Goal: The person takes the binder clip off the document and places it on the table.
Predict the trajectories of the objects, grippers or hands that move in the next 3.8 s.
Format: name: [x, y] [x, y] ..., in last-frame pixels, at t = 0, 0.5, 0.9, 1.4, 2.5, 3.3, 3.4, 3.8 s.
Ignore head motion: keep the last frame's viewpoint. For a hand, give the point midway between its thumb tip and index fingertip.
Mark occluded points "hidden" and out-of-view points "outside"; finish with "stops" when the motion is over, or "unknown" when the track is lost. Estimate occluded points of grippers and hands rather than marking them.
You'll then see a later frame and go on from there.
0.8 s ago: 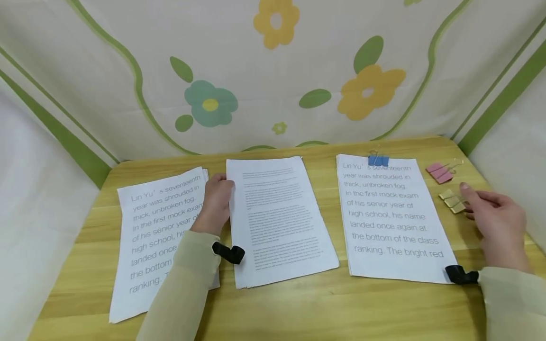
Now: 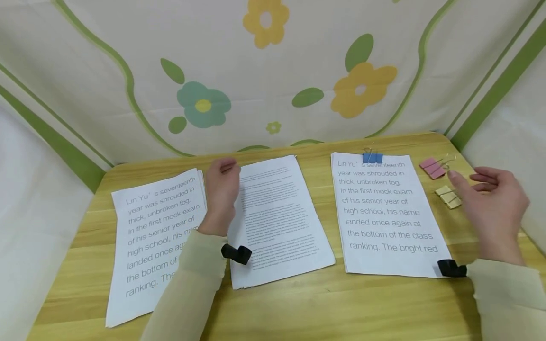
blue binder clip: [372, 156] [372, 156] [372, 156] [365, 160] [356, 162] [330, 142] stops
large-print paper document: [386, 212] [386, 212] [386, 212] [380, 217] [373, 221] [339, 206] stops
left hand: [235, 163] [312, 176] [333, 189] [330, 192] [328, 182] [294, 168] stops
right hand: [468, 171] [421, 188] [418, 191] [412, 192] [403, 193] [401, 184] [402, 182] [383, 151]

